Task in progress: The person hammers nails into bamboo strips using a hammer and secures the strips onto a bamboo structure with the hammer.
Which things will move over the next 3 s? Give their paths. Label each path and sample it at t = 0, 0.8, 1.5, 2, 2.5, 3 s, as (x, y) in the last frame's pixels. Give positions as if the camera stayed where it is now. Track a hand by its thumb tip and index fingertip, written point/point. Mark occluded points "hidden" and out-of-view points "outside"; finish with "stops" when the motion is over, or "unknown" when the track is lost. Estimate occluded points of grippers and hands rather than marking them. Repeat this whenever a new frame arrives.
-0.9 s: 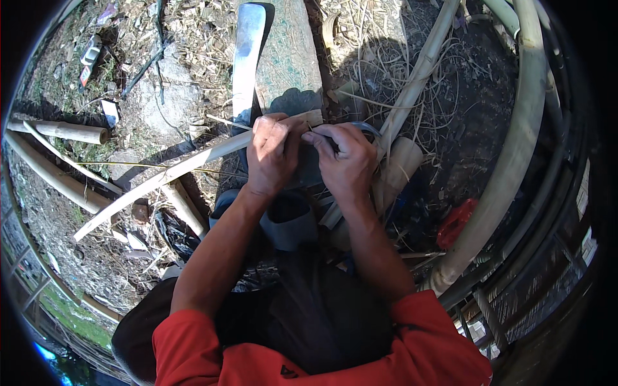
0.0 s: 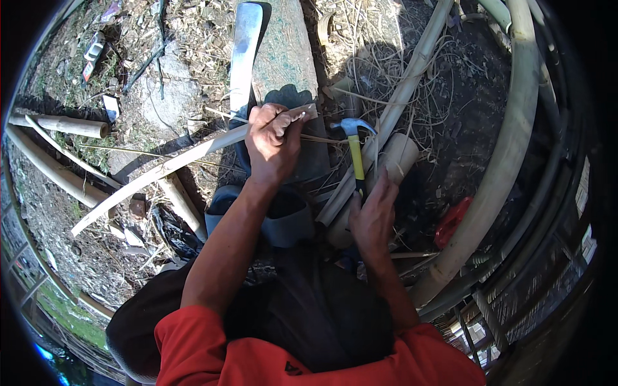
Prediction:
long pale bamboo strip: (191, 155) (186, 159) (181, 161) (179, 161) (179, 154) (279, 167)
claw hammer with yellow handle: (356, 157) (342, 160) (376, 149) (348, 154) (415, 168) (469, 281)
left hand: (300, 119)/(305, 111) (302, 122)/(304, 115) (297, 121)/(295, 112) (298, 121)/(296, 112) (291, 110)/(281, 96) (307, 142)/(312, 147)
right hand: (360, 192)/(384, 169) (340, 204)/(349, 181) (354, 201)/(369, 172) (340, 194)/(357, 166) (379, 213)/(394, 184) (413, 339)/(424, 303)

